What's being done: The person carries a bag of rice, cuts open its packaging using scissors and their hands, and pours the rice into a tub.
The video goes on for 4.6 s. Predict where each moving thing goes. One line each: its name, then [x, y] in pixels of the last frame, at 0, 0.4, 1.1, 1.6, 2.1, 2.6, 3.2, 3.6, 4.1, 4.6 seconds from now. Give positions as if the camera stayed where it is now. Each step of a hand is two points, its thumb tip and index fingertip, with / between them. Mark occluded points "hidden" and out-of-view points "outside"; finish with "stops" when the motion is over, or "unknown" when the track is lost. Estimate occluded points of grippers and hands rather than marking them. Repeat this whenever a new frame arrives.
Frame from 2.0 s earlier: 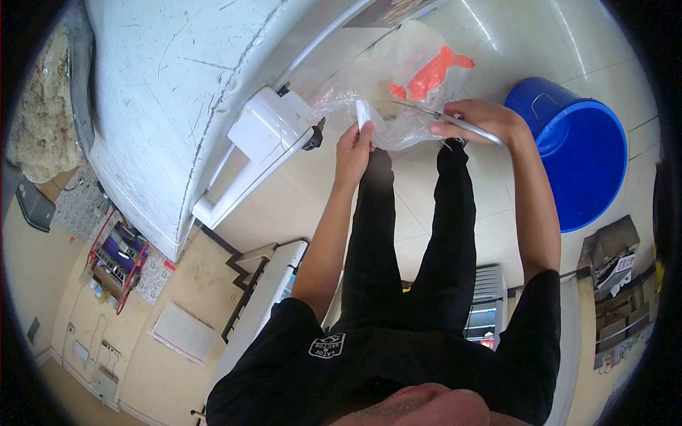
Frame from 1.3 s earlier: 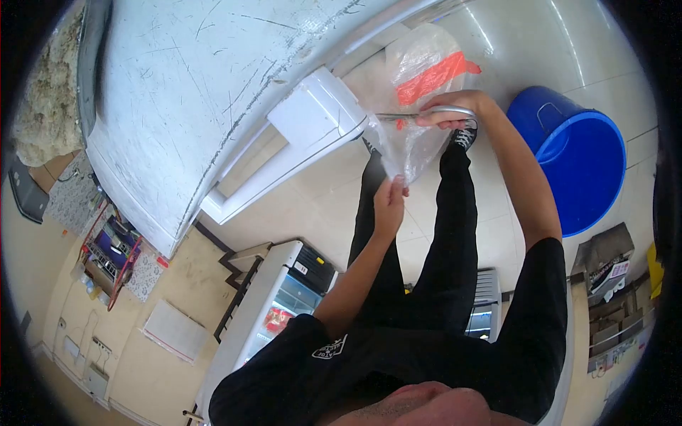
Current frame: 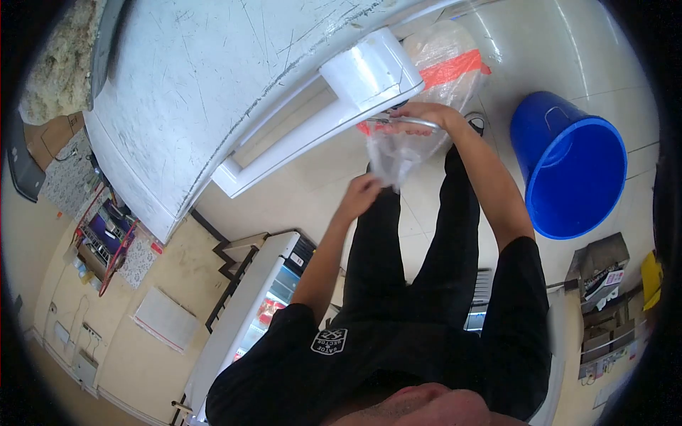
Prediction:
metal scissors: [403, 120] [539, 190] hidden hidden hidden hidden hidden hidden hidden hidden
clear plastic rice bag with red stripe: [432, 85] [429, 104] [421, 124] [414, 125] [438, 106] [449, 85] [457, 82] [452, 88] [448, 90] [440, 88]
left hand: [377, 178]/[378, 184] [350, 149]/[355, 148] [408, 110]/[402, 97] [396, 131]/[396, 125] [405, 112]/[404, 113] [410, 92]/[419, 64] [414, 65]/[419, 49] [431, 101]/[426, 99] [400, 102]/[394, 57] [355, 117]/[339, 99]
right hand: [390, 133]/[397, 124] [508, 170]/[534, 138] unknown

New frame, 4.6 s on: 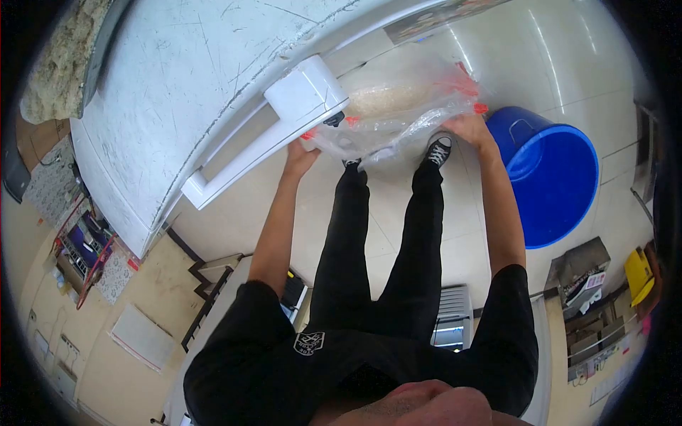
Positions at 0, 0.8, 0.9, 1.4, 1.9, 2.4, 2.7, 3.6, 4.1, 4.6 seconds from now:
clear plastic rice bag with red stripe: [396, 106] [430, 127] [437, 127] [425, 117] [429, 129] [429, 160] [429, 162] [431, 185] [418, 209] [510, 296]
left hand: [319, 138]/[305, 120] [410, 158]/[413, 154] [418, 164]/[419, 160] [406, 157]/[414, 152] [362, 153]/[366, 148] [377, 115]/[377, 109] [376, 120]/[380, 113] [363, 142]/[369, 140] [337, 154]/[339, 168] [436, 401]/[422, 401]
right hand: [443, 104]/[443, 83] [436, 184]/[451, 149] [425, 192]/[439, 146] [403, 147]/[405, 136] [421, 173]/[424, 172] [432, 214]/[445, 209] [436, 212]/[446, 210] [471, 238]/[469, 237] [472, 274]/[467, 270] [535, 281]/[530, 272]

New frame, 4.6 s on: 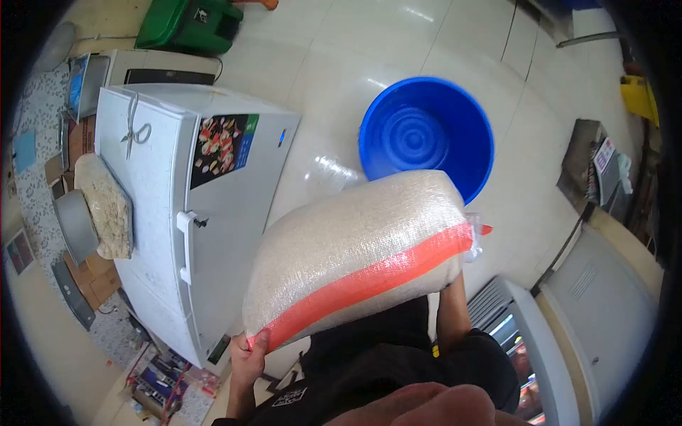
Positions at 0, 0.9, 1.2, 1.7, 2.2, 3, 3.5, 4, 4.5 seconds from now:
clear plastic rice bag with red stripe: [357, 256] [430, 152] [430, 142] [430, 116] [416, 134] [424, 132] [450, 148] [442, 154] [462, 151]
left hand: [259, 331]/[264, 339] [437, 157]/[432, 172] [453, 128]/[448, 138] [447, 142]/[433, 145] [388, 172]/[378, 165] [390, 164]/[385, 170] [432, 197]/[425, 195] [399, 186]/[403, 201] [414, 195]/[418, 214]
right hand: [457, 226]/[451, 222] [452, 133]/[448, 135] [450, 137]/[447, 139] [460, 138]/[460, 125] [448, 136]/[448, 127] [461, 126]/[451, 125] [515, 160]/[506, 157] [501, 159]/[491, 157] [519, 155]/[509, 149]

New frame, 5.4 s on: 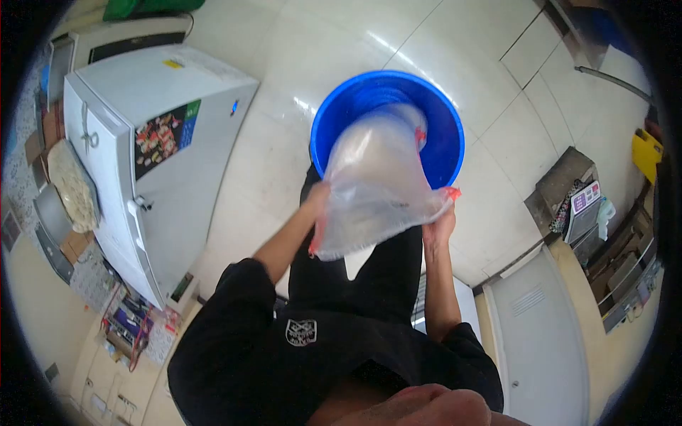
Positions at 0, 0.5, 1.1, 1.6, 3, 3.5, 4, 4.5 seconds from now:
clear plastic rice bag with red stripe: [375, 181] [387, 203] [399, 232] [391, 277] [419, 166] [419, 178] [470, 194] [461, 192]
left hand: [333, 181]/[339, 184] [320, 203]/[333, 209] [306, 238]/[319, 239] [290, 279]/[303, 275] [417, 177]/[422, 167] [376, 204]/[377, 193] [375, 126]/[374, 112] [364, 140]/[362, 129]
right hand: [452, 195]/[443, 188] [488, 223]/[477, 220] [497, 255]/[486, 255] [485, 286]/[466, 287] [459, 226]/[474, 187] [460, 184]/[470, 169] [511, 226]/[518, 213] [505, 229]/[509, 215]

